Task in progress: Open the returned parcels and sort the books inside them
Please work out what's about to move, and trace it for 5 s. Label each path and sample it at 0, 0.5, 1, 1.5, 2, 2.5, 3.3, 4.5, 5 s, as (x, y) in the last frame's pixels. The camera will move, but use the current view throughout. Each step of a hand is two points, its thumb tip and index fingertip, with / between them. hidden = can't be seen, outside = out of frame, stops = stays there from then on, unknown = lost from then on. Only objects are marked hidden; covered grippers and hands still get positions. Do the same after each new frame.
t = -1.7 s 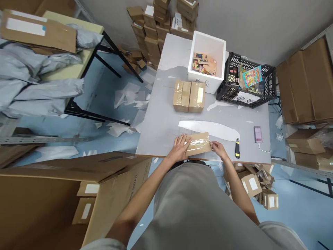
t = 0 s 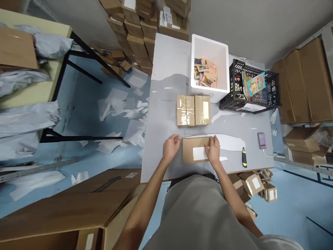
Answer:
small taped cardboard parcel: (198, 149) (197, 149) (197, 149) (197, 149) (197, 149) (197, 149) (204, 148) (203, 154) (201, 155)
left hand: (179, 138)/(180, 136) (181, 92)/(180, 85) (183, 91)/(186, 86) (182, 92)/(184, 91) (173, 96)/(172, 90) (177, 132)/(174, 127) (188, 159)/(186, 154) (190, 161)/(187, 159) (184, 161)/(185, 161)
right hand: (206, 144)/(209, 136) (188, 133)/(190, 124) (186, 137)/(189, 125) (187, 137)/(189, 126) (187, 134)/(189, 124) (198, 134)/(202, 125) (222, 155)/(219, 147) (222, 159)/(218, 153) (219, 159)/(217, 155)

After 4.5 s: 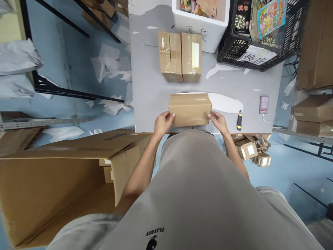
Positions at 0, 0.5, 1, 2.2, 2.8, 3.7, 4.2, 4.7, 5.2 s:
small taped cardboard parcel: (190, 110) (189, 113) (188, 110) (187, 113) (186, 116) (184, 107) (183, 114) (190, 117) (204, 120)
right hand: (207, 115)/(207, 111) (207, 117)/(207, 116) (205, 119)/(204, 116) (199, 125)/(201, 115) (202, 120)/(203, 113) (197, 117)/(198, 115) (200, 115)/(201, 113) (207, 117)/(209, 115) (214, 120)/(216, 112)

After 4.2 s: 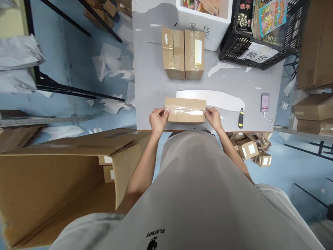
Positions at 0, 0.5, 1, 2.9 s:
small taped cardboard parcel: (185, 110) (193, 114) (207, 116) (213, 114)
left hand: (169, 111)/(168, 110) (179, 115)/(177, 113) (196, 117)/(191, 109) (203, 110)/(199, 114)
right hand: (202, 111)/(203, 110) (209, 114)/(210, 112) (216, 116)/(219, 109) (229, 113)/(224, 111)

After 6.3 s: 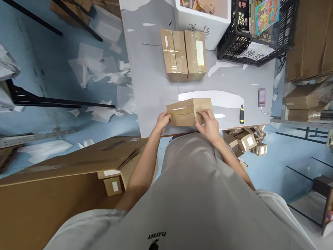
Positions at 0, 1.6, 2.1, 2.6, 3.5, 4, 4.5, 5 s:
small taped cardboard parcel: (189, 112) (191, 115) (191, 115) (196, 113) (215, 111) (216, 112) (213, 114) (213, 113)
bunch of taped cardboard parcels: (184, 55) (182, 59) (165, 57) (161, 54) stops
black and yellow utility knife: (242, 115) (242, 115) (242, 115) (242, 111) (239, 114) (233, 113) (235, 115) (210, 115)

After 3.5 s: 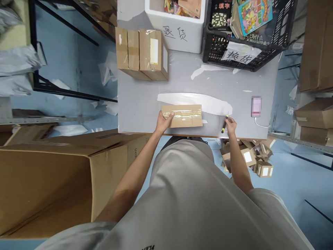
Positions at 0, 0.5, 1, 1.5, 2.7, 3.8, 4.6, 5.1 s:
black and yellow utility knife: (225, 124) (206, 121) (199, 125) (166, 119) (191, 116) (213, 115) (212, 117) (207, 116)
left hand: (174, 111)/(169, 109) (172, 120)/(163, 106) (172, 124)/(171, 109) (172, 124)/(171, 108) (174, 123)/(171, 109) (171, 119)/(167, 108) (165, 116)/(160, 107) (163, 115)/(161, 108)
right hand: (225, 119)/(226, 118) (209, 113)/(210, 117) (205, 117)/(208, 121) (170, 120)/(176, 119) (194, 117)/(195, 118) (206, 118)/(208, 117) (207, 115)/(205, 118) (206, 114)/(203, 117)

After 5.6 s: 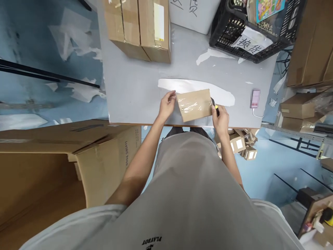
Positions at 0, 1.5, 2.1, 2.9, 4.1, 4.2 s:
black and yellow utility knife: (215, 108) (182, 113) (185, 123) (212, 112) (209, 109) (209, 108)
left hand: (175, 94)/(177, 90) (181, 98)/(182, 96) (178, 98)/(180, 97) (210, 103)/(207, 99) (209, 103)/(210, 99) (209, 104)/(210, 100)
right hand: (215, 105)/(211, 105) (184, 119)/(186, 113) (188, 129)/(187, 125) (210, 113)/(208, 115) (208, 113)/(212, 108) (209, 113)/(212, 109)

